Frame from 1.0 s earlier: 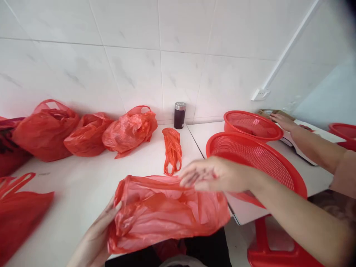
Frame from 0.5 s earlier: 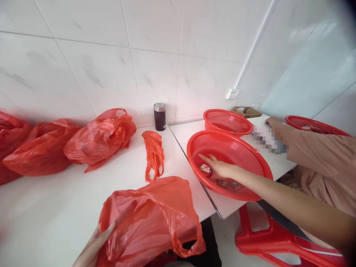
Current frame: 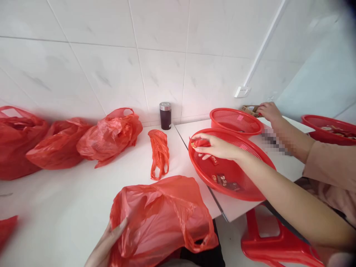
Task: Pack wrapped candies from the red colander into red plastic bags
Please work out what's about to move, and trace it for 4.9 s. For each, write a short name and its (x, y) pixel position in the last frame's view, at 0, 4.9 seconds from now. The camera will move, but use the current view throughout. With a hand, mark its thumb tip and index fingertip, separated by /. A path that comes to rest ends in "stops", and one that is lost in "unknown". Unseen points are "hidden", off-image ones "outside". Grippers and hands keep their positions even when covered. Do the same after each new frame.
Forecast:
red plastic bag: (159, 221) outside
right hand: (195, 153)/(189, 144) (166, 151)/(154, 141)

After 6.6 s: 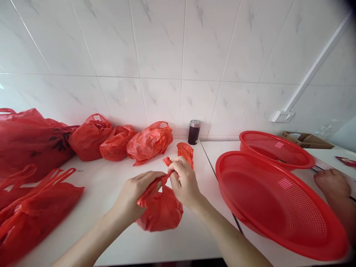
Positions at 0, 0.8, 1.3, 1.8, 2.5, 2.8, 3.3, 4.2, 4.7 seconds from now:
red plastic bag: (160, 210) (155, 195) (152, 195) (153, 191) (156, 188) (158, 190) (157, 188) (152, 190) (154, 190)
left hand: (158, 184)/(165, 177) (139, 186)/(143, 185) (135, 184)/(137, 189) (137, 180)/(137, 190) (143, 174)/(143, 179) (150, 172)/(149, 179) (145, 175)/(143, 180) (130, 181)/(130, 191) (151, 180)/(150, 180)
right hand: (173, 172)/(167, 176) (176, 174)/(172, 173) (174, 175)/(171, 173) (170, 173)/(168, 173) (171, 174)/(169, 173) (171, 174)/(169, 173) (173, 174)/(172, 173) (178, 170)/(174, 173) (177, 171)/(173, 167)

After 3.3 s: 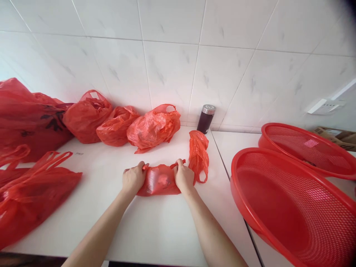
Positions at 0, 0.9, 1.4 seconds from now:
left hand: (147, 165)/(145, 169) (129, 172)/(129, 183) (152, 175)/(152, 174)

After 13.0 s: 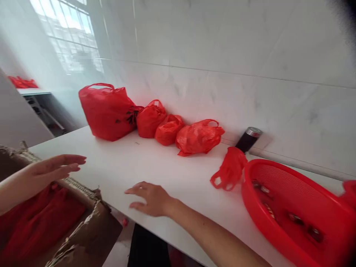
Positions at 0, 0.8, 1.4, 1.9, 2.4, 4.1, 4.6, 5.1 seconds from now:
red plastic bag: (231, 168) (227, 190) (233, 190) (198, 198) (230, 207) hidden (251, 224) (250, 229)
handful of wrapped candies: (260, 188) (260, 188) (260, 188) (260, 188) (260, 188) (261, 184) (268, 170) (243, 219)
left hand: (78, 163)/(83, 158) (208, 191)/(209, 181) (218, 195)/(212, 202) unknown
right hand: (129, 206)/(125, 192) (205, 233)/(203, 215) (223, 208)/(216, 200) (213, 228)/(209, 205) (233, 221)/(222, 205) (262, 191)/(259, 176) (262, 169)/(256, 167) (245, 208)/(229, 184)

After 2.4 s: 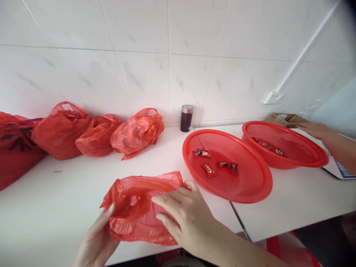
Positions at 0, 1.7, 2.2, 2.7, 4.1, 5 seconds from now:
red plastic bag: (144, 209) hidden (167, 211) (170, 214) (169, 214) (157, 217)
handful of wrapped candies: (202, 153) (199, 153) (194, 143) (170, 204) (170, 204) (158, 217)
handful of wrapped candies: (223, 167) (223, 167) (223, 167) (223, 167) (172, 191) (172, 203)
right hand: (160, 213)/(151, 203) (198, 160)/(196, 147) (189, 145)/(187, 144) (171, 193)/(158, 177) (175, 203)/(163, 192) (213, 201)/(208, 201)

